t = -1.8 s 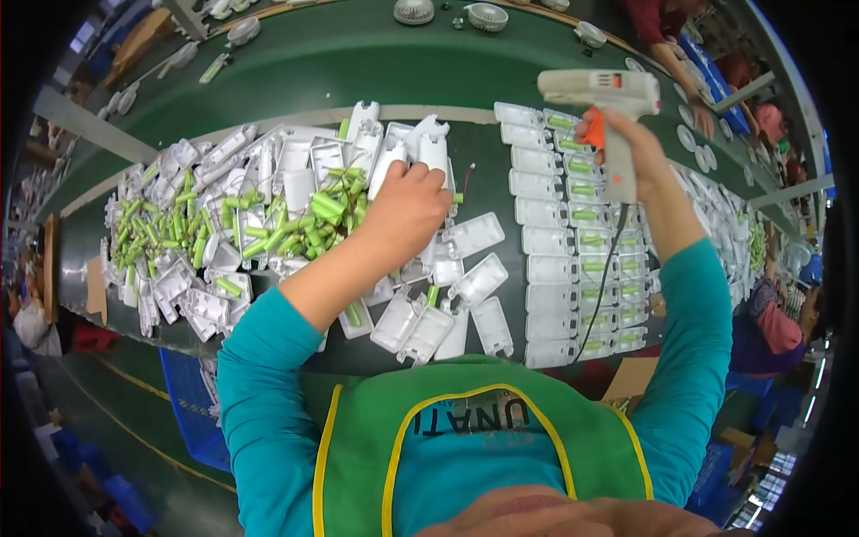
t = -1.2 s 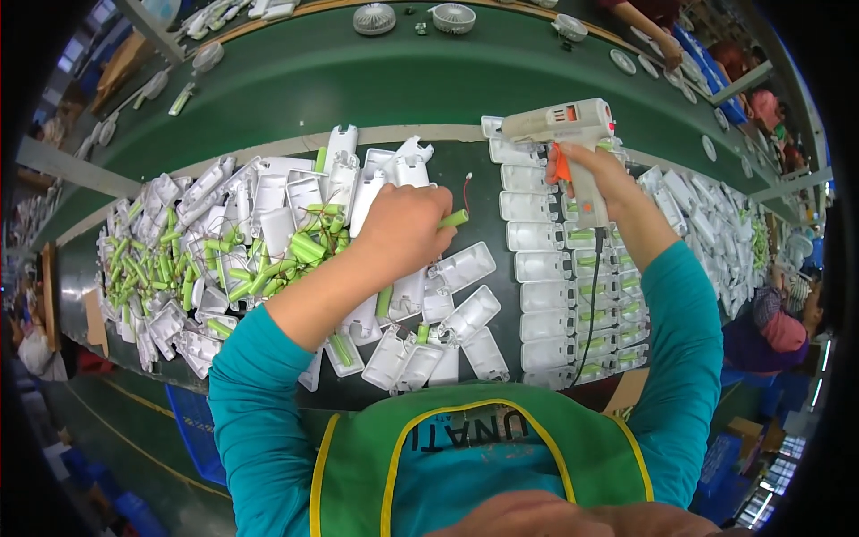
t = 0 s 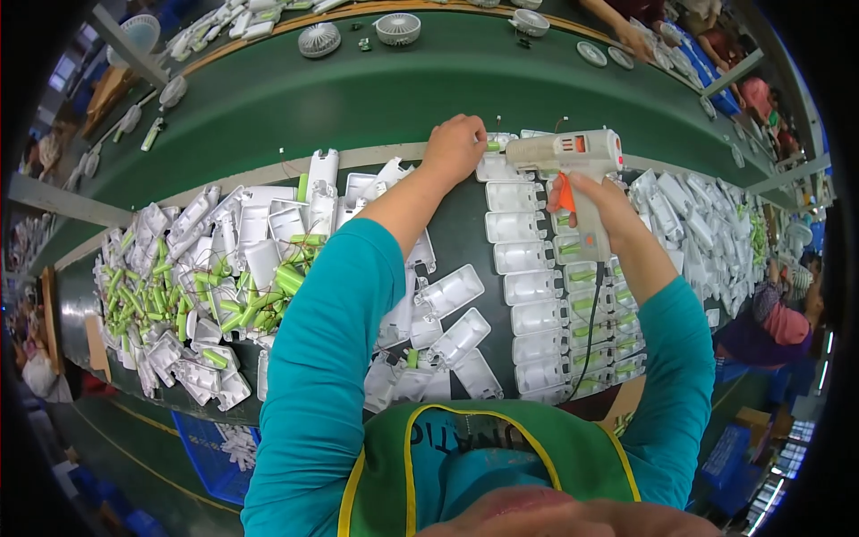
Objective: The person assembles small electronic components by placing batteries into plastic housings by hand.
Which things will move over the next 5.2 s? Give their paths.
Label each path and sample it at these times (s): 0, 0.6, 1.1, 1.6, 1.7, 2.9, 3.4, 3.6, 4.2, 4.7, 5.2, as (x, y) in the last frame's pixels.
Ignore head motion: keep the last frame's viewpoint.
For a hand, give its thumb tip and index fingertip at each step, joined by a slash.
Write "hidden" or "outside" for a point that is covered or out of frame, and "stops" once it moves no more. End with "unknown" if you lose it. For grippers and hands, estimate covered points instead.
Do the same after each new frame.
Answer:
white hot glue gun with orange trigger: (580, 169) (575, 160) (577, 167) (600, 168) (595, 177) (591, 203) (582, 200) (585, 203) (576, 202) (589, 202) (583, 192)
green battery with wire lead: (303, 187) (303, 187) (303, 187) (303, 187) (321, 185) (503, 185) (494, 169) (497, 165) (490, 170) (497, 167) (501, 168)
left hand: (483, 145)/(479, 139) (481, 145)/(479, 143) (478, 144)/(477, 141) (311, 164)/(296, 153) (303, 185)/(290, 177) (497, 148)/(495, 145) (477, 135)/(475, 135) (480, 138)/(477, 137) (476, 170)/(473, 166) (483, 165)/(481, 163) (487, 166)/(485, 165)
right hand: (572, 174)/(559, 183) (568, 164)/(554, 173) (570, 175)/(559, 185) (604, 196)/(573, 172) (596, 207)/(566, 180) (574, 216)/(562, 218) (572, 207)/(554, 209) (577, 207)/(559, 210) (572, 211)/(556, 214) (583, 215)/(565, 213) (575, 206)/(560, 205)

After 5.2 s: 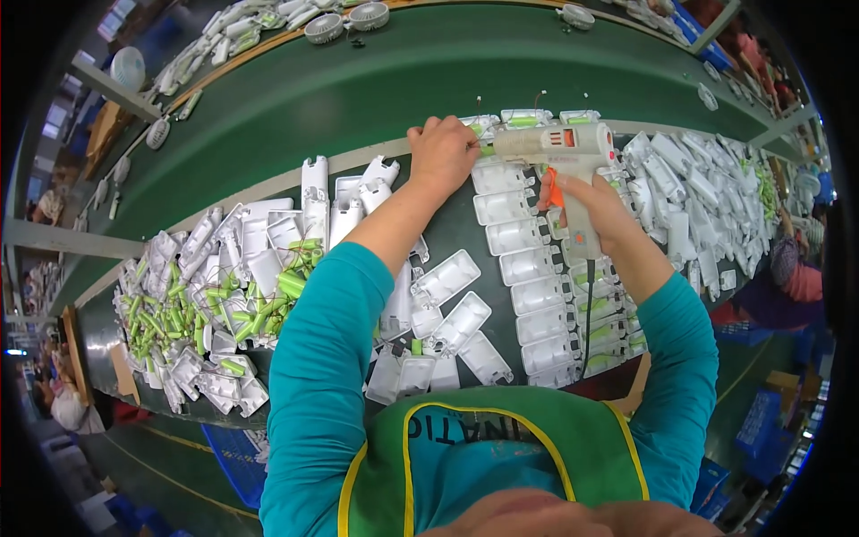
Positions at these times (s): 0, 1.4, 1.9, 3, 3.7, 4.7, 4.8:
white hot glue gun with orange trigger: (568, 162) (591, 184) (577, 193) (595, 203) (585, 202) (698, 252) (727, 294)
green battery with wire lead: hidden hidden (357, 251) (495, 165) (496, 175) (507, 187) (507, 187)
left hand: (472, 151)/(471, 150) (299, 252)/(295, 238) (349, 231)/(342, 224) (485, 172)/(488, 155) (483, 175)/(482, 174) (457, 194)/(458, 175) (461, 232)/(463, 212)
right hand: (561, 177)/(547, 179) (586, 195)/(569, 194) (565, 218)/(556, 217) (586, 224)/(574, 220) (573, 228)/(567, 225) (692, 273)/(653, 244) (724, 317)/(689, 275)

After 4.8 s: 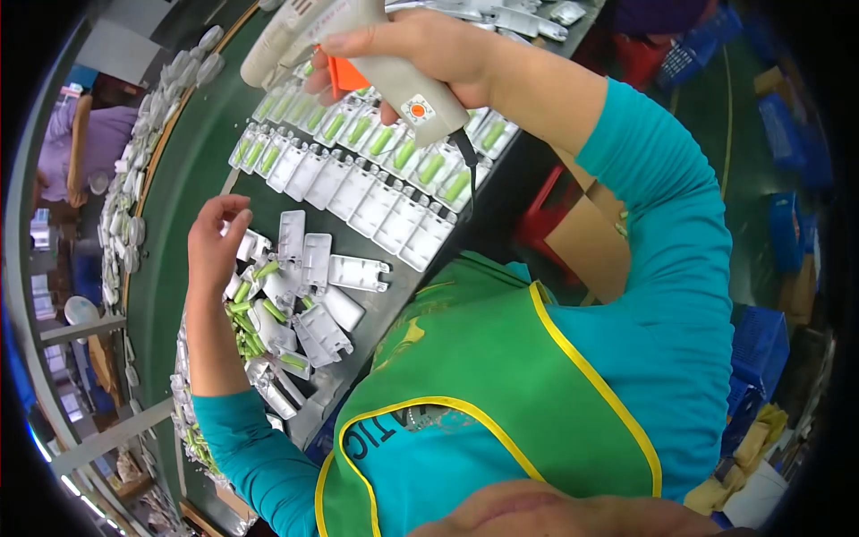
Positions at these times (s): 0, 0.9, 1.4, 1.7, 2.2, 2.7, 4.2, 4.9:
white hot glue gun with orange trigger: (346, 30) (553, 56) (432, 80) (352, 42) (348, 64) (395, 145) (309, 202) (290, 192)
left hand: (247, 216)/(243, 204) (522, 278)/(460, 171) (442, 204)/(418, 185) (356, 149)/(358, 151) (357, 161)/(355, 160) (432, 250)/(401, 228) (371, 264)/(336, 226) (344, 259)/(323, 224)
right hand: (322, 52)/(316, 70) (599, 64)/(486, 13) (592, 192)/(548, 152) (629, 200)/(626, 193) (612, 203)/(609, 197) (621, 214)/(622, 209) (355, 250)/(307, 227) unknown

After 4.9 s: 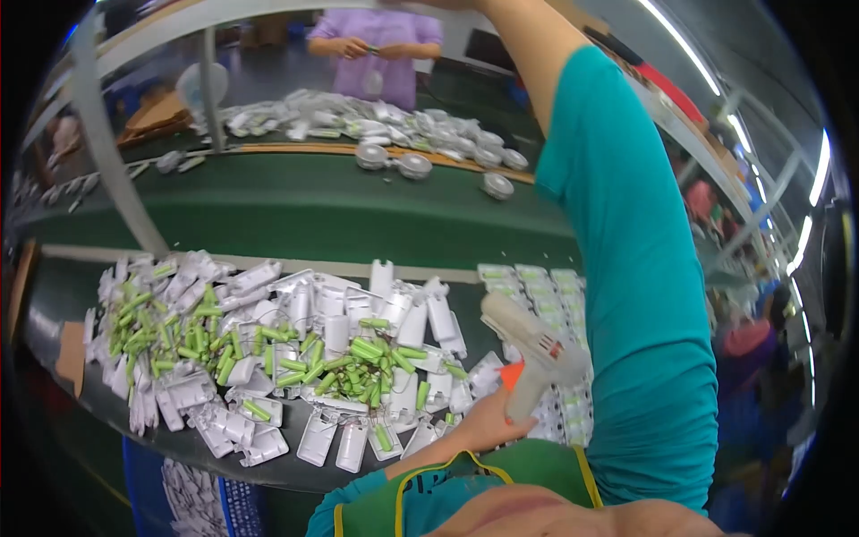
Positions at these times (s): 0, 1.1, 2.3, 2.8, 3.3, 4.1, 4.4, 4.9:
white hot glue gun with orange trigger: (538, 354) (539, 367) (546, 375) (538, 383) (541, 376) (573, 320) stops
long translucent glue stick: hidden (546, 456) (658, 402) (661, 416) (631, 435) (659, 290) stops
left hand: (535, 422)/(521, 387) (538, 432)/(525, 407) (546, 438)/(532, 417) (542, 446)/(532, 409) (534, 444)/(532, 426) (460, 365)/(457, 354) (462, 370)/(457, 359) (445, 376)/(451, 366)
right hand: outside (570, 441)/(557, 448) (665, 396)/(654, 396) (649, 406)/(641, 410) (535, 427)/(522, 399) (577, 330)/(559, 335) (566, 325)/(552, 330) (566, 331)/(555, 337)

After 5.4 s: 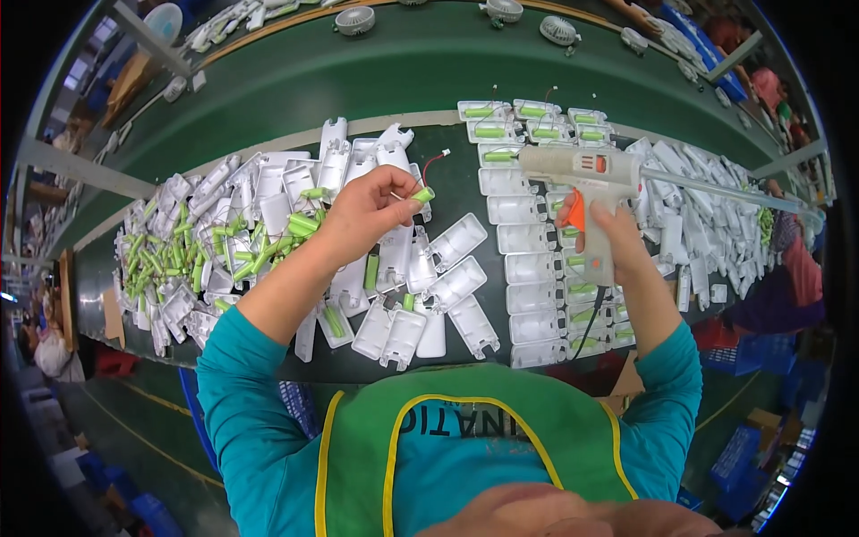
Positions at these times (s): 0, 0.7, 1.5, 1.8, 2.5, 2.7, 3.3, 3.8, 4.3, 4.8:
white hot glue gun with orange trigger: (592, 184) (580, 207) (592, 210) (589, 208) (592, 211) (585, 205) (605, 221) (586, 235) (596, 234) (589, 238)
long translucent glue stick: (727, 192) (710, 201) (717, 227) (712, 220) (713, 224) (709, 212) (734, 234) (715, 232) (720, 234) (712, 239)
green battery with wire lead: (420, 197) (470, 176) (506, 182) stops
green battery with wire lead: hidden hidden (355, 219) (355, 219) (355, 219) (355, 219) hidden hidden (405, 200) (451, 201)
left hand: (416, 205)/(415, 191) (461, 182)/(453, 174) (494, 183)/(492, 178) (493, 182)/(490, 181) (494, 180)/(491, 179) (491, 179)/(491, 178) (366, 216)/(369, 211) (355, 218)/(365, 216) (388, 203)/(390, 194) (443, 186)/(451, 188)
right hand: (593, 201)/(571, 200) (571, 231)/(565, 241) (587, 239)/(570, 231) (579, 238)/(567, 233) (578, 237)/(573, 237) (576, 231)/(567, 229) (613, 239)/(585, 230) (581, 267)/(569, 260) (591, 261)/(576, 250) (588, 262)/(569, 256)

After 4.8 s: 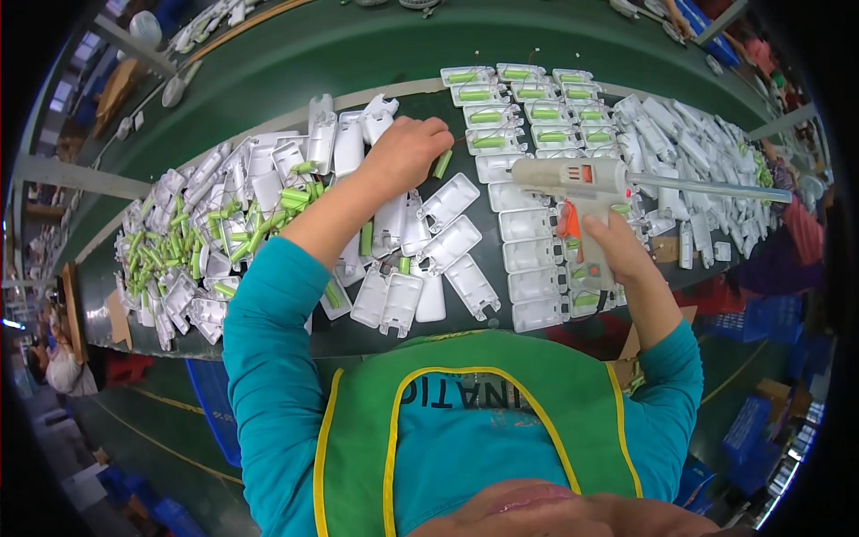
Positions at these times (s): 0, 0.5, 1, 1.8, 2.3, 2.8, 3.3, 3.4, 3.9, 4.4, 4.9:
white hot glue gun with orange trigger: (584, 192) (588, 192) (589, 197) (586, 204) (594, 205) (590, 195) (593, 204) (591, 199) (609, 213) (600, 226) (590, 228)
long translucent glue stick: (710, 188) (711, 192) (712, 201) (709, 203) (714, 216) (710, 211) (713, 218) (713, 217) (724, 228) (723, 239) (717, 236)
green battery with wire lead: (443, 164) (448, 154) (494, 158) (484, 147) (503, 166) (506, 167) (507, 166) (508, 166) (500, 168) stops
green battery with wire lead: (305, 166) (305, 166) (305, 166) (305, 166) (305, 166) (305, 166) (305, 166) (305, 166) (305, 166) (307, 151) (450, 200)
left hand: (433, 149)/(441, 151) (443, 164)/(436, 154) (487, 166)/(482, 155) (484, 158)/(478, 149) (496, 172)/(494, 164) (498, 170)/(495, 164) (498, 169)/(495, 165) (497, 170)/(495, 165) (381, 169)/(382, 157) (310, 162)/(305, 147) (451, 212)/(454, 192)
right hand: (584, 216)/(566, 212) (591, 215)/(568, 210) (585, 224)/(570, 216) (589, 225)/(568, 217) (594, 227)/(575, 219) (589, 216)/(569, 211) (586, 226)/(575, 223) (583, 219)/(573, 218) (610, 239)/(589, 217) (602, 250)/(580, 236) (585, 256)/(576, 246)

